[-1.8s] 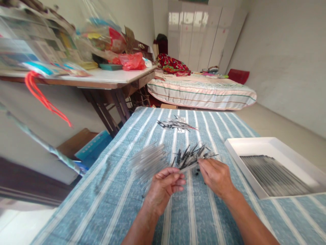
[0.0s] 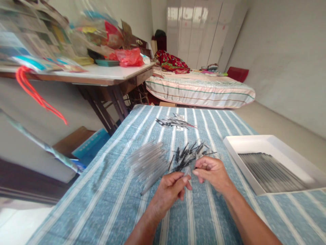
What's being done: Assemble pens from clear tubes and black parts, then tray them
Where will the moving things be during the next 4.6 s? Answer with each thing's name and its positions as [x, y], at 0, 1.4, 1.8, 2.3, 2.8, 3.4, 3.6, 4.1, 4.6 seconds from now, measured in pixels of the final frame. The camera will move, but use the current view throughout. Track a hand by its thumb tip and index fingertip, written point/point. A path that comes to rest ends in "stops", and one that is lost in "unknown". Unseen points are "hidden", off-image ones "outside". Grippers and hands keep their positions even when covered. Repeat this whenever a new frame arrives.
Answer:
clear pen barrel: [183, 177] [186, 183] [187, 184] [186, 183] stops
small black pen end plug: [195, 168] [198, 174] [198, 176] [197, 176] [197, 176] [196, 174] [195, 174] [194, 174] hidden
left hand: [190, 177]/[193, 187] [192, 184]/[193, 198] [191, 187]/[191, 203] [190, 185]/[188, 201] [190, 186]/[187, 203] [188, 184]/[186, 199] stops
right hand: [193, 172]/[196, 169] [200, 177]/[200, 175] [199, 181]/[199, 180] [197, 181]/[195, 177] [197, 180]/[198, 181] [195, 177]/[196, 177] [194, 175]/[200, 183] [194, 176]/[195, 178] [193, 172]/[198, 180]

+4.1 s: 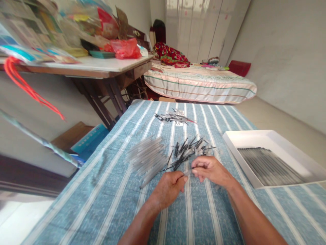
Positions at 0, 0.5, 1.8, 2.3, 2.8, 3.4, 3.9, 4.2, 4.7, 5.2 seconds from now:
clear pen barrel: [182, 176] [183, 176] [184, 174] [178, 169] [181, 168] [180, 173] [176, 165] stops
small black pen end plug: [193, 168] hidden hidden hidden hidden [169, 159] [156, 161] [156, 161] [158, 161] [157, 163]
small clear pen tip: hidden hidden hidden [214, 184] [206, 166] [196, 171] stops
left hand: [186, 178]/[184, 192] [186, 177]/[183, 192] [184, 177]/[184, 182] [186, 175]/[181, 174] [187, 173]/[187, 177] [181, 167]/[179, 166] [173, 163]/[169, 162] stops
right hand: [192, 170]/[193, 172] [191, 166]/[196, 174] [193, 164]/[197, 171] [220, 184]/[217, 187] [208, 169]/[206, 167] [198, 174]/[200, 173] [197, 172]/[199, 171] [197, 172]/[199, 171] [195, 172]/[197, 171] [194, 171]/[196, 171]

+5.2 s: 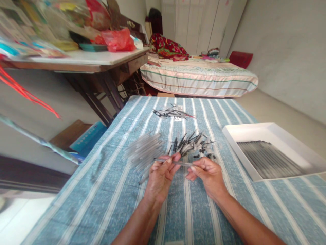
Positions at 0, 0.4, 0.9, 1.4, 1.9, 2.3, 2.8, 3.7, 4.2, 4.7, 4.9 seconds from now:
clear pen barrel: [175, 163] [178, 161] [260, 135] [279, 150] [282, 153] hidden hidden hidden hidden hidden hidden
clear pen barrel: hidden hidden hidden hidden hidden hidden hidden [159, 167] [158, 159] [164, 156] [170, 152]
thin black ink refill: hidden hidden hidden hidden hidden hidden hidden hidden [178, 154] [190, 161] [196, 142]
small black pen end plug: [155, 159] [161, 155] [246, 122] hidden hidden hidden hidden hidden hidden hidden hidden
left hand: [173, 159]/[169, 158] [179, 159]/[175, 157] [183, 161]/[179, 157] [181, 162]/[180, 159] [183, 163]/[181, 160] [170, 156]/[168, 155] [158, 161]/[160, 161] [163, 156]/[161, 159] [156, 153]/[154, 155] stops
right hand: [192, 166]/[194, 166] [188, 168]/[188, 170] [264, 142]/[260, 144] [285, 153]/[283, 157] [285, 155]/[287, 162] [283, 159]/[293, 168] [242, 153]/[241, 157] [207, 158]/[206, 163] [182, 151]/[187, 158] [190, 148]/[190, 152] [201, 139]/[200, 142]

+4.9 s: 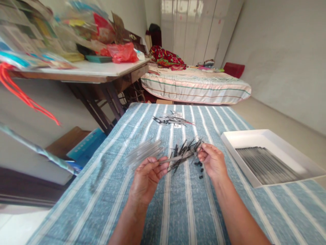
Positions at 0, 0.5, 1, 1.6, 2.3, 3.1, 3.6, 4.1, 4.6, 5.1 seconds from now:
clear pen barrel: [172, 159] [174, 158] [174, 157] [186, 166] [179, 169] [188, 181] [187, 181] stops
left hand: [160, 163]/[156, 162] [159, 163]/[155, 162] [161, 163]/[158, 162] [186, 177]/[185, 170] [183, 177]/[187, 175] [192, 182]/[194, 194] [191, 183]/[192, 195] [190, 185]/[189, 200] [190, 187]/[187, 200] [189, 185]/[187, 199]
right hand: [202, 145]/[201, 148] [207, 144]/[208, 145] [203, 146]/[203, 147] [190, 154]/[188, 156] [205, 178]/[202, 181] [201, 175]/[200, 172] [199, 177]/[199, 174] [198, 180]/[196, 177] [196, 180]/[201, 188] [195, 176]/[202, 185]

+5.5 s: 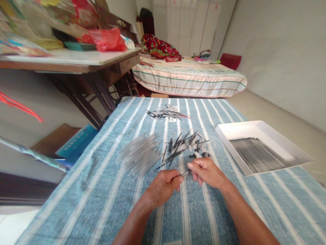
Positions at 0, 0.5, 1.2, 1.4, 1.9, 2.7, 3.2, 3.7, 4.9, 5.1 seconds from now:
clear pen barrel: [179, 176] [179, 176] [180, 174] [183, 173] [182, 174] [173, 168] [176, 168] [173, 168] stops
small black pen end plug: hidden hidden hidden hidden hidden [163, 155] [158, 154] [154, 153] [157, 153] [161, 153]
small clear pen tip: hidden hidden hidden hidden hidden [216, 170] [197, 181] [192, 183] [186, 175] hidden
left hand: [182, 178]/[180, 191] [183, 178]/[181, 191] [182, 177]/[180, 180] [183, 178]/[182, 184] [179, 179]/[178, 183] [181, 169]/[178, 170] [179, 168]/[177, 166] [176, 166]/[174, 165] [178, 166]/[177, 169] [181, 167]/[180, 172]
right hand: [188, 166]/[194, 177] [188, 168]/[191, 173] [187, 165]/[194, 174] [191, 163]/[196, 172] [189, 164]/[196, 172] [224, 174]/[217, 173] [203, 186]/[205, 192] [195, 187]/[197, 193] [187, 178]/[188, 187] [185, 176]/[185, 184]

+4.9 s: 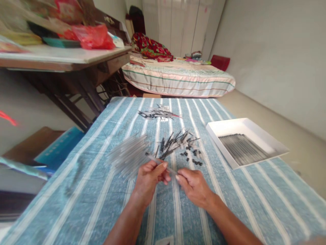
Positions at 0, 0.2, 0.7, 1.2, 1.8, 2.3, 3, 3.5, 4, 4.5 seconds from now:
clear pen barrel: [163, 165] [164, 165] [245, 134] [253, 142] [254, 142] hidden hidden hidden hidden hidden
small black pen end plug: [147, 154] [151, 154] [234, 123] hidden hidden hidden hidden hidden hidden hidden
left hand: [168, 165]/[167, 168] [171, 166]/[170, 170] [174, 165]/[173, 171] [175, 167]/[174, 173] [175, 168]/[173, 173] [142, 159]/[143, 162] [145, 164]/[145, 167] [142, 166]/[146, 167] [151, 166]/[155, 169] [155, 167]/[160, 169]
right hand: [177, 176]/[178, 185] [175, 174]/[175, 182] [249, 141]/[248, 145] [258, 143]/[258, 148] [256, 144]/[260, 149] [232, 142]/[230, 144] [178, 156]/[176, 156] [166, 158]/[163, 158] [176, 153]/[169, 151] [180, 150]/[174, 149]

